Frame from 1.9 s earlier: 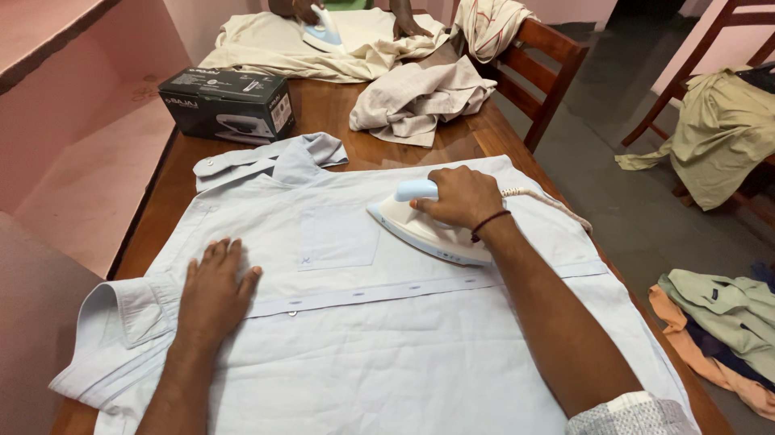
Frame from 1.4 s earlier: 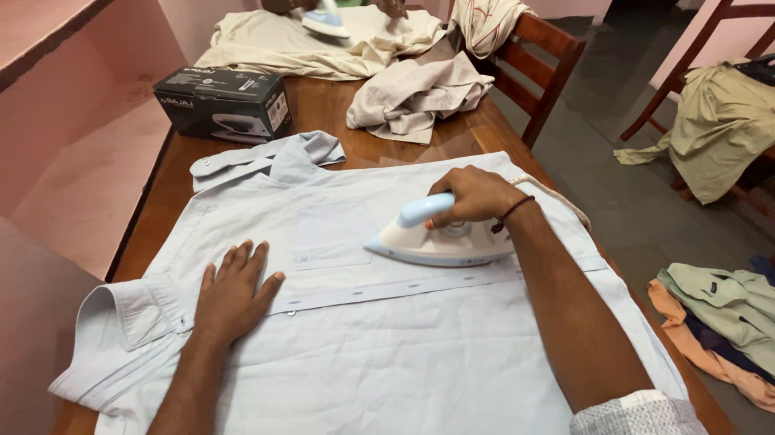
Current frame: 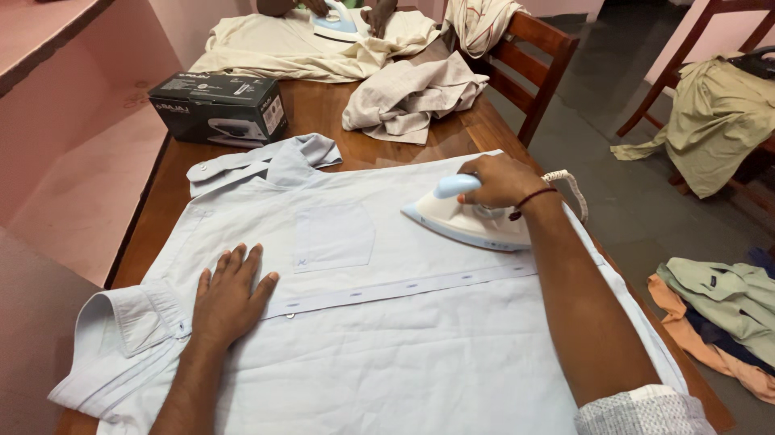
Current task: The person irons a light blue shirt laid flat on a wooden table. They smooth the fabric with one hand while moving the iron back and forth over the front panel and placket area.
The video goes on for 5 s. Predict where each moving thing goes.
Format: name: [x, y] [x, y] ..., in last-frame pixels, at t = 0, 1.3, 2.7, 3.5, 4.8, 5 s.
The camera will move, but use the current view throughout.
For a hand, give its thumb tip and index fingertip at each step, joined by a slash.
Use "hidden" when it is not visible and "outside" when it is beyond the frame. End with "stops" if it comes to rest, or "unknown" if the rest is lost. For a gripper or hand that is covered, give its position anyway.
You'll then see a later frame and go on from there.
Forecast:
white and light blue electric iron: [470, 217] [502, 197] [367, 218] [356, 231] [397, 249] [407, 240]
left hand: [274, 277]/[256, 246] [272, 276]/[255, 246] [259, 276]/[253, 251] stops
right hand: [462, 206]/[461, 182] [488, 178]/[504, 158] [348, 199]/[352, 179] [339, 218]/[344, 197] [387, 243]/[383, 217] [393, 230]/[397, 207]

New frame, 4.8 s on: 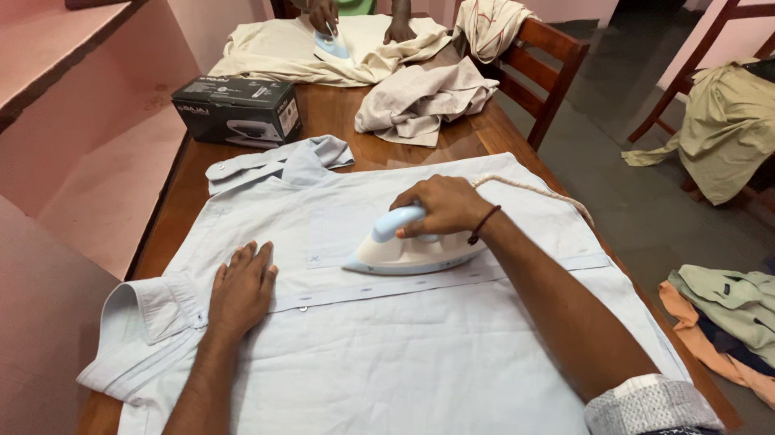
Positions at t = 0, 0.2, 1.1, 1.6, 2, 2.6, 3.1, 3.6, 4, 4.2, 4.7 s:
white and light blue electric iron: [411, 247] [421, 237] [460, 230] [473, 239] [474, 223] [475, 221] [491, 233] [511, 228] [528, 207] [528, 223] [531, 197]
left hand: [273, 268]/[268, 244] [274, 269]/[268, 245] [274, 267]/[269, 244] [274, 268]/[269, 244] [281, 269]/[274, 245] [330, 273]/[325, 242] [329, 260]/[313, 228] [306, 259]/[288, 229] stops
right hand: [401, 240]/[397, 215] [408, 228]/[411, 205] [450, 223]/[449, 199] [471, 237]/[457, 211] [463, 212]/[465, 189] [464, 208]/[467, 186] [483, 226]/[475, 203] [512, 225]/[495, 200] [512, 193]/[521, 170] [528, 218]/[515, 195] [512, 172]/[535, 165]

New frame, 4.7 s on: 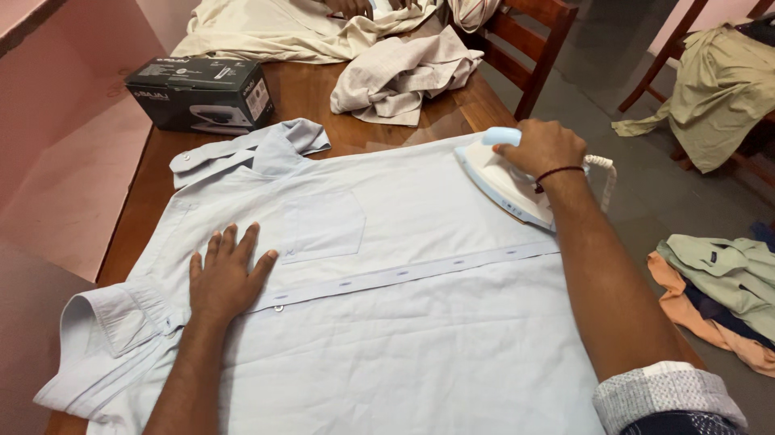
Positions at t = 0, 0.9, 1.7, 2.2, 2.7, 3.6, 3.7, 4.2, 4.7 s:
white and light blue electric iron: [513, 179] [528, 176] [501, 178] [424, 222] [461, 221] [525, 208] [514, 214] [505, 188] [502, 180]
right hand: [493, 153]/[517, 144] [509, 142]/[541, 136] [480, 151]/[501, 135] [411, 210]/[411, 182] [463, 220]/[442, 192] [528, 204]/[509, 180] [520, 212]/[496, 186] [492, 170]/[498, 148] [485, 158]/[494, 139]

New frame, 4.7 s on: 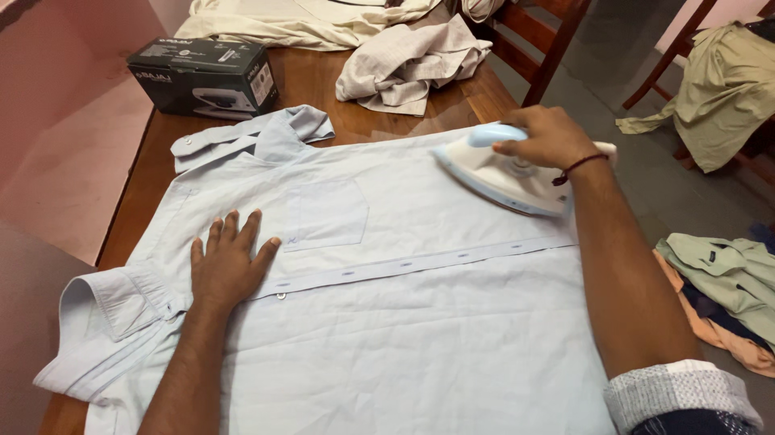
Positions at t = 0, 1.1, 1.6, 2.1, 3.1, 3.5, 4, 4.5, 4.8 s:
white and light blue electric iron: [509, 173] [452, 184] [472, 211] [513, 186] [538, 172] [533, 176] [429, 191] [346, 202] [335, 201]
right hand: [493, 151]/[502, 132] [437, 157]/[461, 149] [467, 203]/[454, 179] [501, 167]/[510, 145] [521, 137]/[550, 129] [519, 141]/[545, 134] [410, 161]/[422, 145] [317, 172]/[331, 157] [305, 171]/[317, 155]

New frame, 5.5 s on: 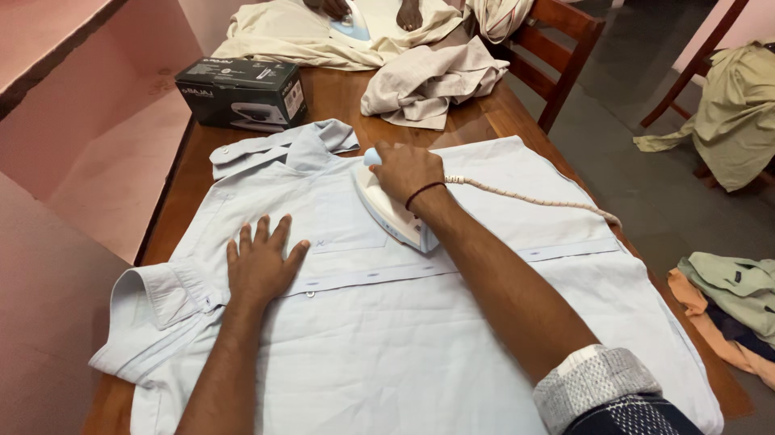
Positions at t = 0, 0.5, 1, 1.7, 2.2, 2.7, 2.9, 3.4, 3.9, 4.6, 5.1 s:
white and light blue electric iron: [396, 199] [402, 203] [442, 189] [487, 182] [511, 181] [529, 184] [542, 182] [535, 192] [458, 188] [273, 224] [281, 209]
left hand: [308, 245]/[286, 215] [307, 245]/[285, 215] [308, 244]/[288, 216] [309, 244]/[289, 215] [309, 244]/[289, 216] [309, 243]/[289, 215] [309, 244]/[290, 215] [307, 242]/[283, 212] [225, 230]/[226, 212] [165, 237]/[169, 217] [192, 263]/[187, 227]
right hand: [369, 166]/[384, 155] [381, 179]/[389, 161] [422, 156]/[434, 143] [470, 148]/[483, 134] [496, 146]/[509, 135] [515, 149]/[527, 137] [528, 144]/[543, 136] [522, 166]/[531, 144] [446, 170]/[446, 147] [243, 207]/[256, 194] [243, 193]/[264, 178]

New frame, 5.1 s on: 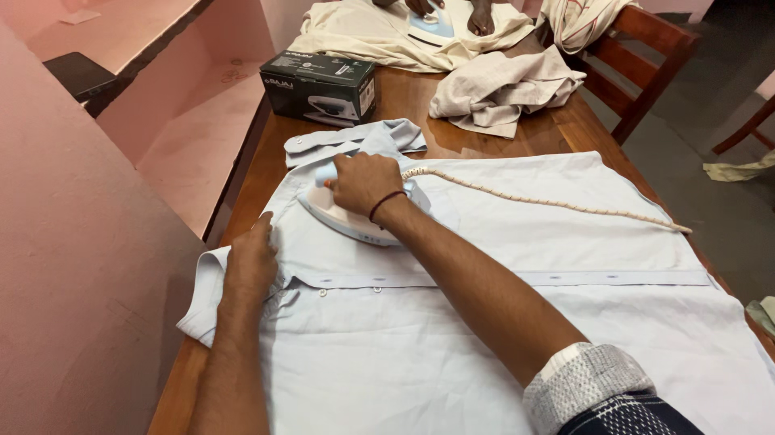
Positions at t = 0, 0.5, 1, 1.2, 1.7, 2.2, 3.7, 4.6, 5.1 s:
white and light blue electric iron: [357, 204] [359, 225] [364, 226] [374, 215] [367, 237] [367, 212] [388, 228] [430, 217] [467, 203]
left hand: [270, 245]/[269, 211] [262, 243]/[263, 213] [293, 252]/[268, 219] [315, 275]/[276, 210] [304, 294]/[277, 217] [305, 295]/[273, 215] [298, 265]/[283, 221] [297, 262]/[289, 228] [300, 259]/[290, 229]
right hand: [326, 185]/[345, 173] [337, 208]/[349, 194] [341, 206]/[356, 191] [342, 193]/[361, 181] [349, 224]/[353, 205] [333, 192]/[355, 183] [363, 210]/[380, 197] [407, 197]/[421, 183] [438, 174]/[463, 169]

